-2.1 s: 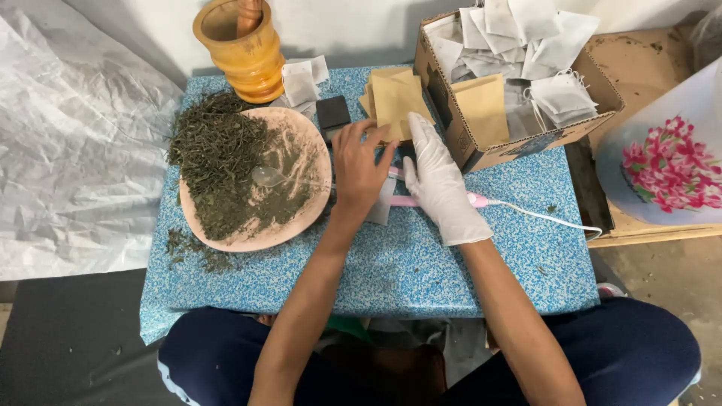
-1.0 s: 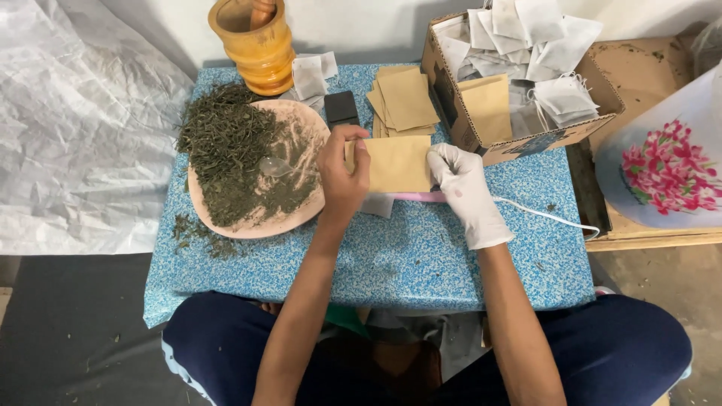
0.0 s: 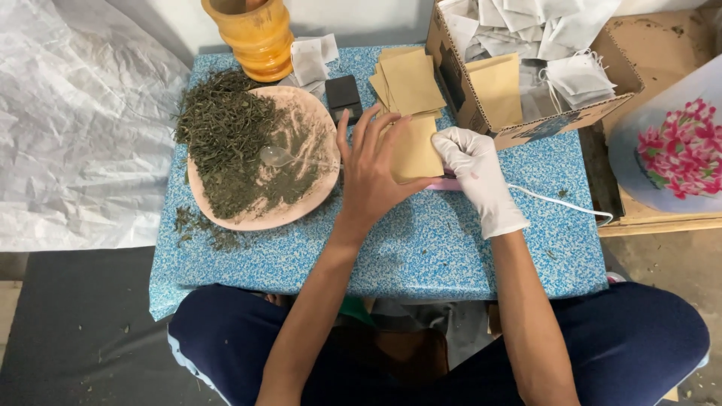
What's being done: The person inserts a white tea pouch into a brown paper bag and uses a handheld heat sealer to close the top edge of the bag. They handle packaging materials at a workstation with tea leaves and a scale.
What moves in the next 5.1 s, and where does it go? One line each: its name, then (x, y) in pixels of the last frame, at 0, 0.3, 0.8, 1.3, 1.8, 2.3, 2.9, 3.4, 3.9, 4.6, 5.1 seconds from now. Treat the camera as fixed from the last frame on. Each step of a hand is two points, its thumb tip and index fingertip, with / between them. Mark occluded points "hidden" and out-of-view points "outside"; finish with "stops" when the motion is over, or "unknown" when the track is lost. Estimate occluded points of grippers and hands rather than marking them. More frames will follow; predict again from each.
left hand: (447, 183)/(410, 120) (445, 185)/(408, 119) (440, 179)/(404, 118) (443, 183)/(404, 115) (435, 212)/(413, 124) (446, 203)/(429, 111) (478, 246)/(460, 126) (440, 171)/(406, 109) (442, 188)/(405, 119) (440, 188)/(402, 121) (443, 189)/(397, 116)
right hand: (434, 139)/(430, 150) (439, 135)/(435, 142) (426, 146)/(422, 150) (420, 148)/(419, 150) (438, 134)/(436, 139) (441, 131)/(438, 136) (433, 140)/(429, 144) (421, 149)/(418, 152) (425, 151)/(424, 152) (424, 147)/(420, 156) (421, 152)/(420, 154)

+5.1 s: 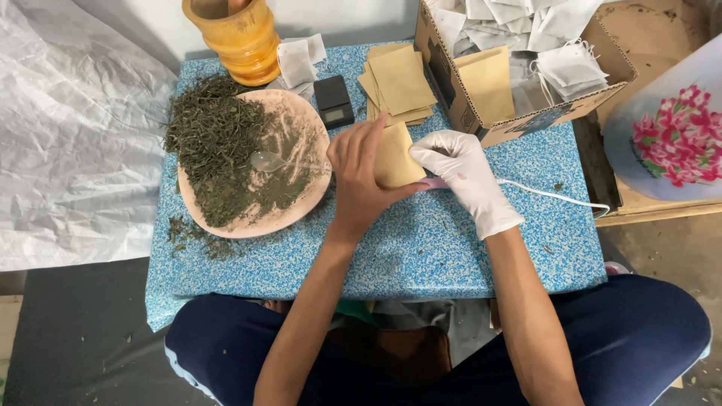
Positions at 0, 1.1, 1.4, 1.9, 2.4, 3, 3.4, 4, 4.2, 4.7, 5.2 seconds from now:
brown paper bag: (395, 156) (381, 133) (378, 128) (374, 129) (375, 133) (375, 130) (377, 127) (377, 127) stops
left hand: (435, 188)/(385, 117) (382, 152)/(383, 167) (384, 155)/(386, 168) (383, 154)/(383, 166) (380, 157)/(379, 162) (375, 157)/(379, 166) (377, 157)/(382, 164) (378, 156)/(382, 164) (379, 157)/(382, 164) (382, 157)/(387, 164) (383, 158)/(389, 164)
right hand: (412, 151)/(411, 154) (384, 163)/(385, 151) (388, 162)/(388, 152) (391, 159)/(389, 151) (383, 158)/(397, 157) (387, 159)/(386, 154) (392, 151)/(389, 148) (386, 156)/(382, 155) stops

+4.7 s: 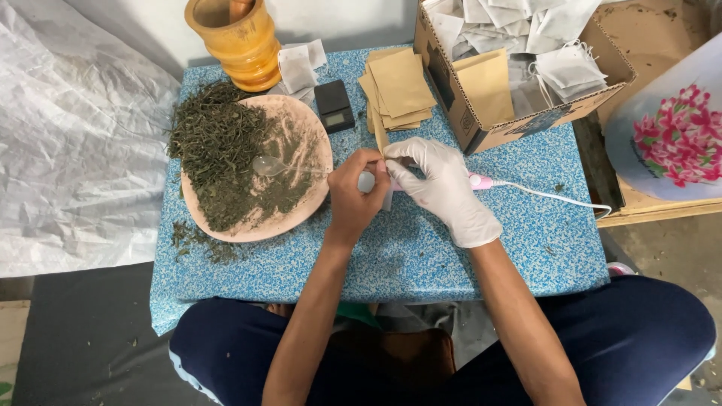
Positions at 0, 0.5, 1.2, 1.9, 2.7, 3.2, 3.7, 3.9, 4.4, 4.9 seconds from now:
brown paper bag: (379, 133) (380, 135) (363, 146) (377, 138) (381, 141) (390, 135) (369, 128) (375, 130) (363, 125) (379, 138)
left hand: (381, 161)/(386, 168) (382, 161)/(388, 167) (390, 164)/(390, 171) (409, 170)/(391, 168) (399, 167)/(390, 168) (393, 164)/(392, 168) (381, 165)/(376, 175) (380, 164)/(373, 177) (378, 162)/(370, 177) (397, 175)/(384, 192)
right hand: (383, 161)/(385, 155) (384, 160)/(385, 157) (396, 154)/(392, 156) (404, 151)/(398, 154) (396, 157)/(390, 163) (402, 154)/(399, 159) (391, 161)/(386, 160) (385, 163)/(387, 154) (387, 161)/(390, 151) (393, 166)/(392, 134)

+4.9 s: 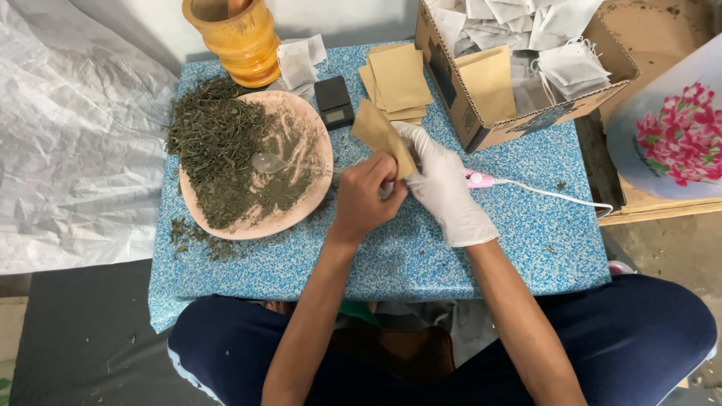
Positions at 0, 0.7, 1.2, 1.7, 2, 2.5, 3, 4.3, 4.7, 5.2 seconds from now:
brown paper bag: (381, 135) (402, 145) (397, 165) (409, 168) (403, 173) (373, 155) (370, 155) (384, 160) stops
left hand: (399, 174)/(387, 190) (389, 162)/(375, 135) (359, 149)/(371, 154) (446, 203)/(423, 128) (413, 169)/(407, 142) (393, 152)/(362, 131) (395, 147)/(361, 131) (407, 163)/(374, 143) (422, 174)/(376, 123) (422, 174)/(378, 136)
right hand: (395, 164)/(394, 132) (415, 158)/(403, 142) (405, 174)/(403, 156) (420, 170)/(421, 153) (412, 170)/(410, 163) (392, 159)/(400, 151) (385, 171)/(392, 157) (375, 166)/(376, 177) (386, 164)/(376, 173) (387, 173)/(383, 161)

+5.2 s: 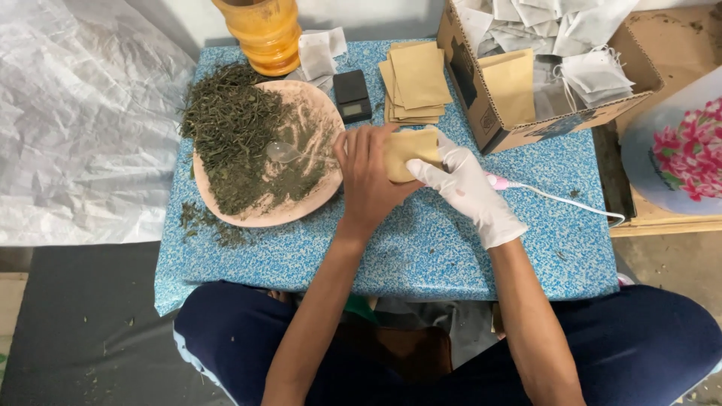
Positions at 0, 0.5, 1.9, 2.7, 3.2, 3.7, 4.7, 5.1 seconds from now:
brown paper bag: (406, 153) (403, 154) (383, 156) (384, 155) (380, 154) (385, 153) (392, 174) (392, 173)
white tea pouch: (400, 193) (400, 193) (400, 193) (400, 193) (416, 131) (439, 114) (432, 155) (428, 140)
left hand: (437, 171)/(396, 130) (430, 160)/(405, 135) (422, 149)/(384, 118) (421, 151)/(383, 116) (419, 150)/(374, 113) (427, 155)/(378, 110) (440, 198)/(419, 149) (438, 193)/(419, 146)
right hand: (403, 167)/(399, 155) (401, 175)/(398, 159) (433, 136)/(432, 144) (407, 173)/(414, 166) (418, 144)/(427, 137) (452, 120)/(455, 123) (437, 149)/(439, 150) (437, 141)/(438, 108)

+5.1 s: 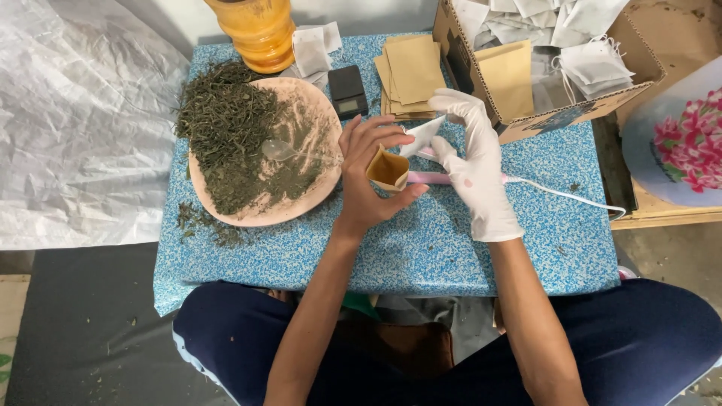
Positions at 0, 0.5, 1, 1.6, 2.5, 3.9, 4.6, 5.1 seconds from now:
brown paper bag: (387, 169) (389, 169) (388, 169) (388, 169) (392, 152) (376, 145) stops
white tea pouch: (423, 135) (414, 147) (420, 148) (418, 148) (450, 128) (416, 141) stops
left hand: (434, 189)/(415, 142) (433, 191)/(417, 146) (435, 191)/(420, 143) (434, 191)/(418, 141) (435, 165)/(387, 110) (401, 148)/(365, 104) stops
right hand: (433, 136)/(434, 103) (413, 145)/(405, 126) (420, 141)/(420, 138) (416, 145)/(419, 143) (474, 115)/(477, 119) (442, 136)/(439, 139) stops

